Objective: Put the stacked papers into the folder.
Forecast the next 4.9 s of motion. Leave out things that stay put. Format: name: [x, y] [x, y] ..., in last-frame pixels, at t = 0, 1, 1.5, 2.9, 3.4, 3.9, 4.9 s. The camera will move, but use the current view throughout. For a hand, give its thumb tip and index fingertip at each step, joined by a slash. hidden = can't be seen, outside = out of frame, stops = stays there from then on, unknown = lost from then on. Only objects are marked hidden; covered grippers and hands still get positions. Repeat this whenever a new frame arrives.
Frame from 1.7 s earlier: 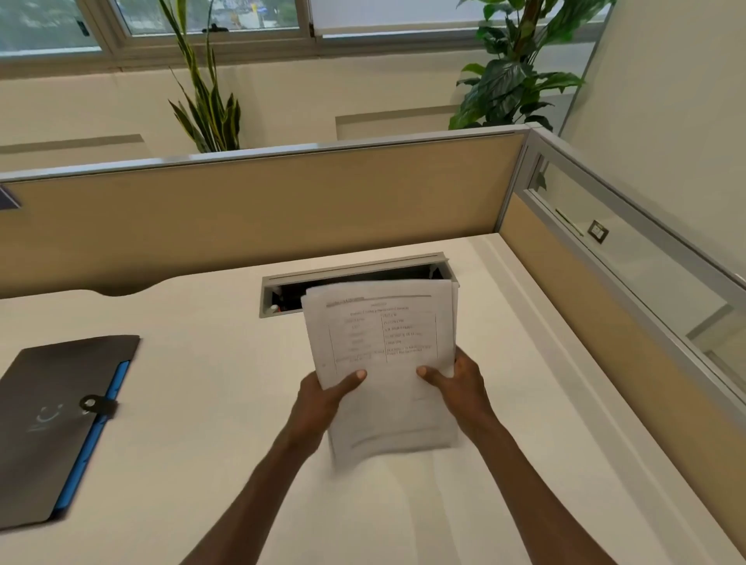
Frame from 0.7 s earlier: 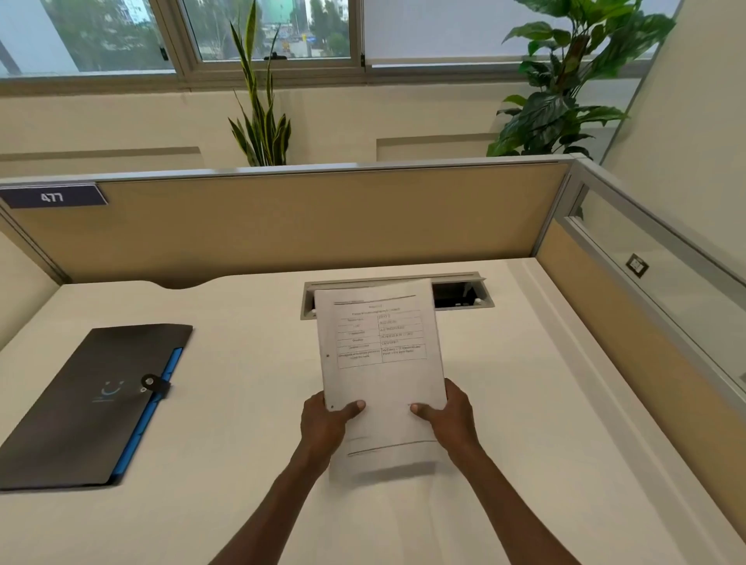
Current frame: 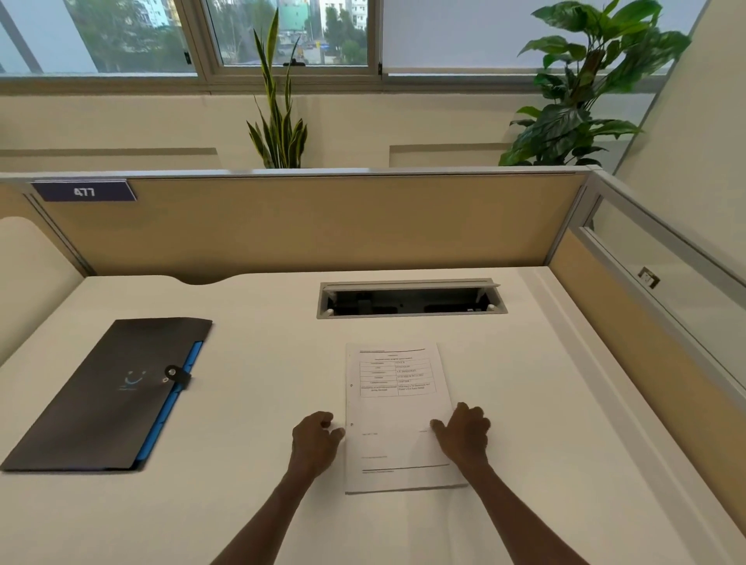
stack of white printed papers: [400, 414] [400, 411] [400, 411] [400, 411] [400, 411] [400, 411] [383, 405]
dark grey expanding folder with blue dividers: [120, 388] [114, 389] [115, 415] [197, 439] [235, 443] [248, 441] [244, 439]
left hand: [341, 431]/[331, 419] [122, 462]/[125, 473] [141, 479]/[141, 486] [191, 412]/[130, 417] [175, 415]/[176, 401] [222, 421]/[228, 406] [213, 413]/[211, 393]
right hand: [434, 420]/[459, 414] [244, 423]/[256, 415] [196, 426]/[214, 416] [224, 364]/[216, 370] [311, 390]/[308, 397] [385, 393]/[418, 387] [417, 396]/[431, 397]

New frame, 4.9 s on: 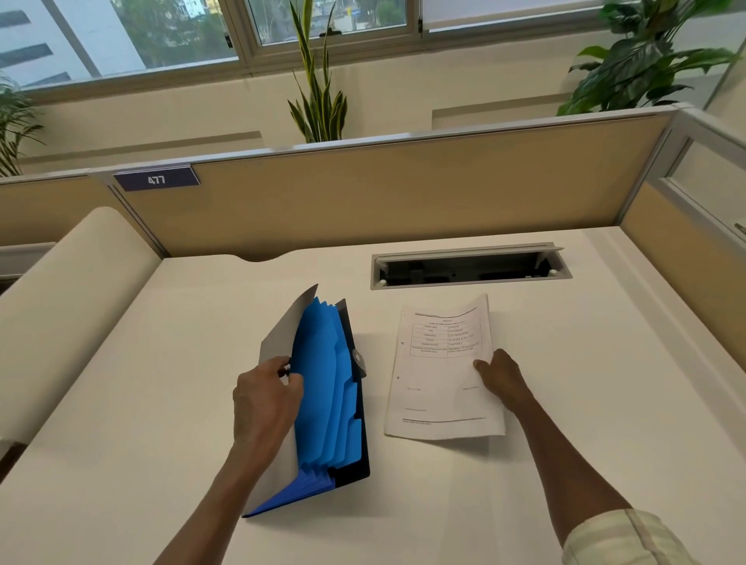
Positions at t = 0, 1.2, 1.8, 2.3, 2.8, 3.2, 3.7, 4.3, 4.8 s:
stack of white printed papers: [443, 370] [350, 343] [329, 369] [334, 370] hidden hidden hidden hidden hidden
dark grey expanding folder with blue dividers: [315, 398] [322, 413] [331, 398] [336, 394] [331, 398] stops
left hand: [289, 373]/[285, 356] [293, 360]/[302, 357] [303, 359]/[300, 343] [309, 356]/[305, 342] [377, 383]/[364, 386] [360, 432]/[348, 409] [359, 428]/[348, 402] [359, 427]/[348, 403] [317, 441]/[305, 406]
right hand: [478, 361]/[492, 363] [374, 319]/[381, 314] [331, 339]/[341, 341] [380, 352]/[382, 336] [398, 362]/[397, 377] [389, 383]/[391, 392] [374, 385]/[372, 391] [376, 404]/[377, 409] [372, 422]/[393, 391]

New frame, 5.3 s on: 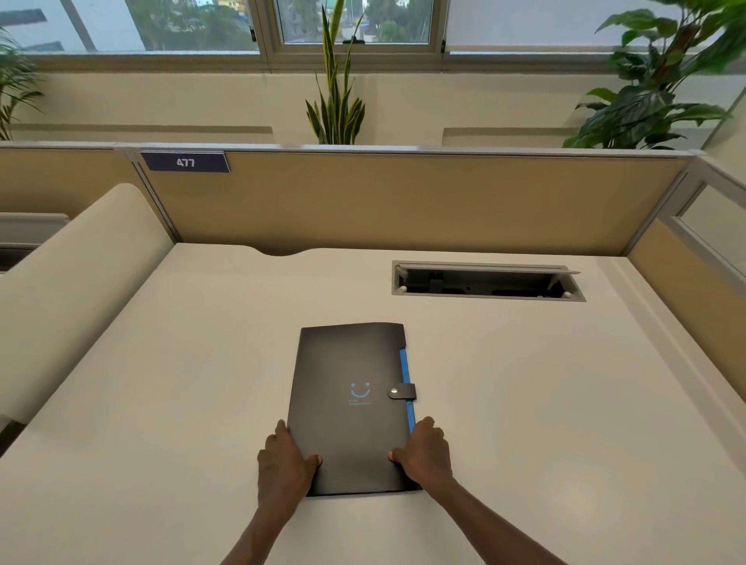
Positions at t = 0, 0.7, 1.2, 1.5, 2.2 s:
dark grey expanding folder with blue dividers: [352, 407] [336, 330] [338, 289] [340, 286] [342, 282]
left hand: [320, 458]/[285, 433] [307, 376]/[283, 354] [311, 319]/[291, 302] [311, 312]/[297, 298] [311, 308]/[296, 296]
right hand: [388, 451]/[415, 434] [377, 372]/[389, 364] [367, 323]/[380, 317] [368, 313]/[382, 309] [369, 309]/[385, 304]

